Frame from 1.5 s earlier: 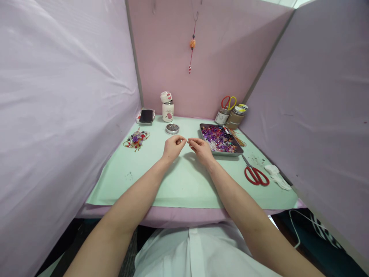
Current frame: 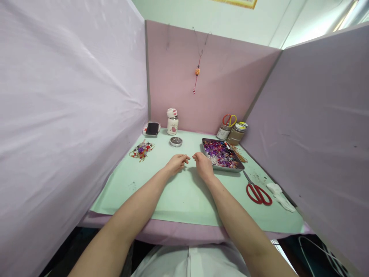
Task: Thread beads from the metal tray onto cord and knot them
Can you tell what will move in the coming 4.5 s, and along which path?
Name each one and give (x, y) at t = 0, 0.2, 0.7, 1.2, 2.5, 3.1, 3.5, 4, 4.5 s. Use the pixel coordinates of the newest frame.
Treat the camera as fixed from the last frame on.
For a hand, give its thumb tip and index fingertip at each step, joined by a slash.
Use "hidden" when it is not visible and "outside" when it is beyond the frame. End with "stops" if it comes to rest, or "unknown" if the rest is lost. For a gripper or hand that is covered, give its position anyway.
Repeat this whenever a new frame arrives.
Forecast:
right hand: (194, 155)/(193, 159) (195, 155)/(194, 159) (200, 154)/(198, 156) (219, 155)/(216, 156) (194, 153)/(193, 153) stops

